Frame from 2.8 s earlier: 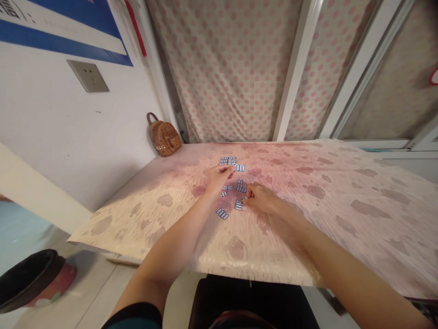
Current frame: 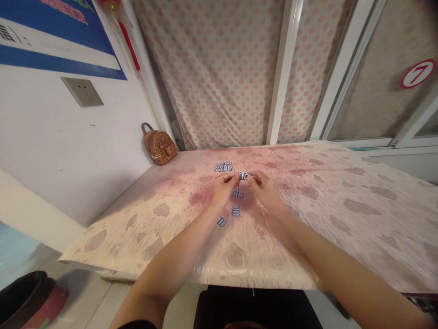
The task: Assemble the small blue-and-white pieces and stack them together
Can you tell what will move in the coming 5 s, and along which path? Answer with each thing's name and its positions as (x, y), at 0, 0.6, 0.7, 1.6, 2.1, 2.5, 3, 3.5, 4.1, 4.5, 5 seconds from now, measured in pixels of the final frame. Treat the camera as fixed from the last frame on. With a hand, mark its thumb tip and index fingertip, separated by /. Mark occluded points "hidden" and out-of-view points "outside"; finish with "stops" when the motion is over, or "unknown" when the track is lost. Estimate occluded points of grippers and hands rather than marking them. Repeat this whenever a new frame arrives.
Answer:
blue-and-white striped tile assembly: (244, 175) (248, 178) (249, 179) (226, 168) (227, 168) (228, 170) (229, 170) (231, 171) (233, 173) (237, 173) (231, 171)
small blue-and-white striped piece: (235, 210) (235, 210) (235, 210) (235, 210) (235, 210) (235, 211) (235, 211) (235, 211) (237, 195) (238, 183) (238, 184)
left hand: (241, 175)/(242, 176) (244, 176)/(245, 177) (245, 176)/(245, 177) (221, 166)/(222, 168) (223, 167)/(223, 169) (224, 168)/(224, 170) (226, 168)/(225, 170) (227, 168)/(227, 170) (229, 170)/(229, 172) (232, 172)/(233, 174) (225, 171)/(226, 171)
right hand: (247, 175)/(247, 178) (251, 172)/(246, 180) (251, 173)/(247, 180) (238, 211)/(237, 206) (238, 211)/(238, 207) (239, 211)/(238, 209) (238, 213)/(240, 210) (238, 212)/(237, 209) (240, 195)/(242, 196) (242, 182)/(247, 187) (239, 187)/(245, 189)

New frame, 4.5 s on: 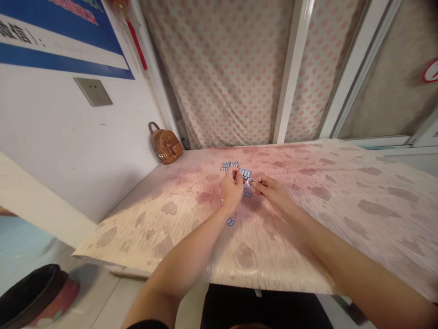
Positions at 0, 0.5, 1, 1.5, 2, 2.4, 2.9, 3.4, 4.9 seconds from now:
blue-and-white striped tile assembly: (245, 173) (239, 170) (242, 170) (241, 169) (246, 172) (253, 175) (255, 176) (255, 175) (258, 177)
left hand: (241, 171)/(241, 173) (233, 170)/(234, 171) (236, 170)/(236, 169) (235, 169)/(235, 167) (239, 171)/(241, 170) (249, 174)/(250, 174) stops
right hand: (251, 182)/(256, 187) (247, 186)/(253, 188) (246, 188)/(252, 190) (244, 188)/(249, 185) (253, 181)/(254, 182) (260, 177)/(261, 181) (260, 177)/(261, 182) (256, 180)/(255, 168) (260, 170)/(260, 179)

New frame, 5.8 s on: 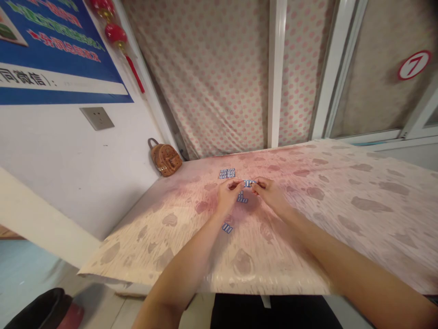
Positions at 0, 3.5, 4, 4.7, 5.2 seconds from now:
blue-and-white striped tile assembly: (248, 184) (227, 180) stops
left hand: (245, 183)/(245, 183) (203, 180)/(201, 184) (206, 182)/(202, 185) (206, 182)/(202, 185) (227, 198)/(223, 197)

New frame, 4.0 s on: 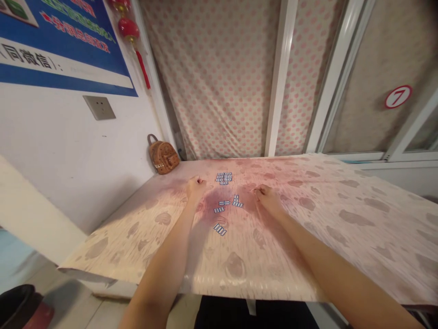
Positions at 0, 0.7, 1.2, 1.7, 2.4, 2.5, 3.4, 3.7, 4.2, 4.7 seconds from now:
small blue-and-white striped piece: (238, 205) (238, 205) (238, 205) (238, 205) (238, 205) (238, 205) (238, 205) (237, 204) (237, 203) (249, 195)
left hand: (202, 183)/(199, 186) (203, 183)/(199, 186) (222, 201)/(219, 200) (225, 203)/(218, 201) (223, 202)/(218, 201) (223, 201)/(218, 200) (225, 206)/(220, 203) (224, 203)/(222, 201) (226, 197)/(223, 198) (231, 199)/(230, 195)
right hand: (256, 190)/(257, 196) (254, 191)/(254, 196) (254, 191)/(253, 195) (253, 191)/(252, 195) (253, 192)/(252, 195) (253, 192)/(251, 195) (253, 194)/(250, 196) (242, 202)/(244, 203) (242, 203)/(242, 203) (254, 194)/(249, 193)

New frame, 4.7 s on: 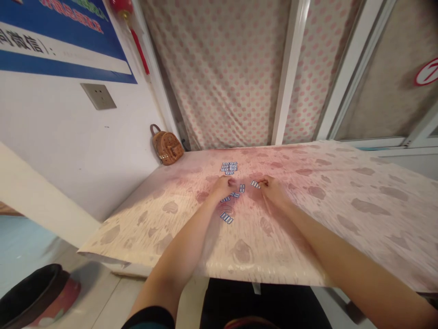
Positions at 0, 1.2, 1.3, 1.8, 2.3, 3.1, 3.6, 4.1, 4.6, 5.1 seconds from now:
small blue-and-white striped piece: (242, 188) (230, 188) (230, 187) (231, 185) (240, 183) (243, 181) (244, 179) (245, 178) (246, 179) (250, 176)
narrow blue-and-white piece: (235, 195) (235, 195) (235, 195) (227, 199) (241, 187) (244, 182) (244, 180) (246, 178) (246, 180) (250, 178)
left hand: (236, 188)/(235, 184) (227, 186)/(226, 184) (226, 185)/(226, 183) (227, 183)/(229, 182) (238, 182)/(239, 183) (240, 178)/(238, 178) (243, 177)/(240, 177) (244, 175)/(243, 178) (245, 177)/(243, 180) (226, 199)/(221, 197)
right hand: (260, 184)/(255, 183) (255, 187)/(253, 187) (246, 191)/(243, 191) (238, 195)/(237, 198) (248, 185)/(250, 189) (246, 188)/(246, 181) (248, 185)/(248, 183) (249, 179)/(252, 184) (249, 180)/(251, 185) (253, 178)/(256, 183)

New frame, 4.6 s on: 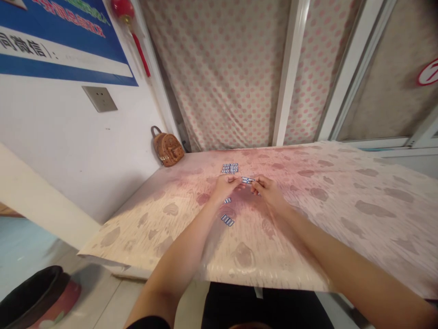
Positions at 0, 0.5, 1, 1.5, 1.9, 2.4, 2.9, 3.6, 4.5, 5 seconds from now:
small blue-and-white striped piece: (227, 220) (227, 220) (228, 220) (230, 221) (243, 200) (247, 185) (248, 184) hidden hidden hidden
small blue-and-white striped piece: (247, 180) (252, 177) (257, 171) (261, 170) (257, 172) (250, 185) (249, 183) (248, 180) (253, 183) (240, 177)
narrow blue-and-white piece: (247, 181) (252, 178) (257, 172) (261, 170) (257, 173) hidden hidden hidden hidden hidden
left hand: (246, 178)/(244, 181) (227, 200)/(222, 198) (226, 222)/(221, 217) (231, 223)/(226, 216) (244, 201)/(237, 199) (250, 185)/(242, 184) (248, 184)/(241, 182) (247, 179)/(245, 182) (249, 181)/(249, 184) (237, 177)/(237, 179)
right hand: (250, 181)/(253, 186) (255, 179)/(258, 184) (261, 172)/(264, 180) (265, 169)/(267, 179) (261, 173)/(264, 182) (249, 186)/(253, 190) (250, 181)/(252, 189) (252, 180)/(253, 185) (250, 185)/(245, 180) (259, 193)/(260, 192)

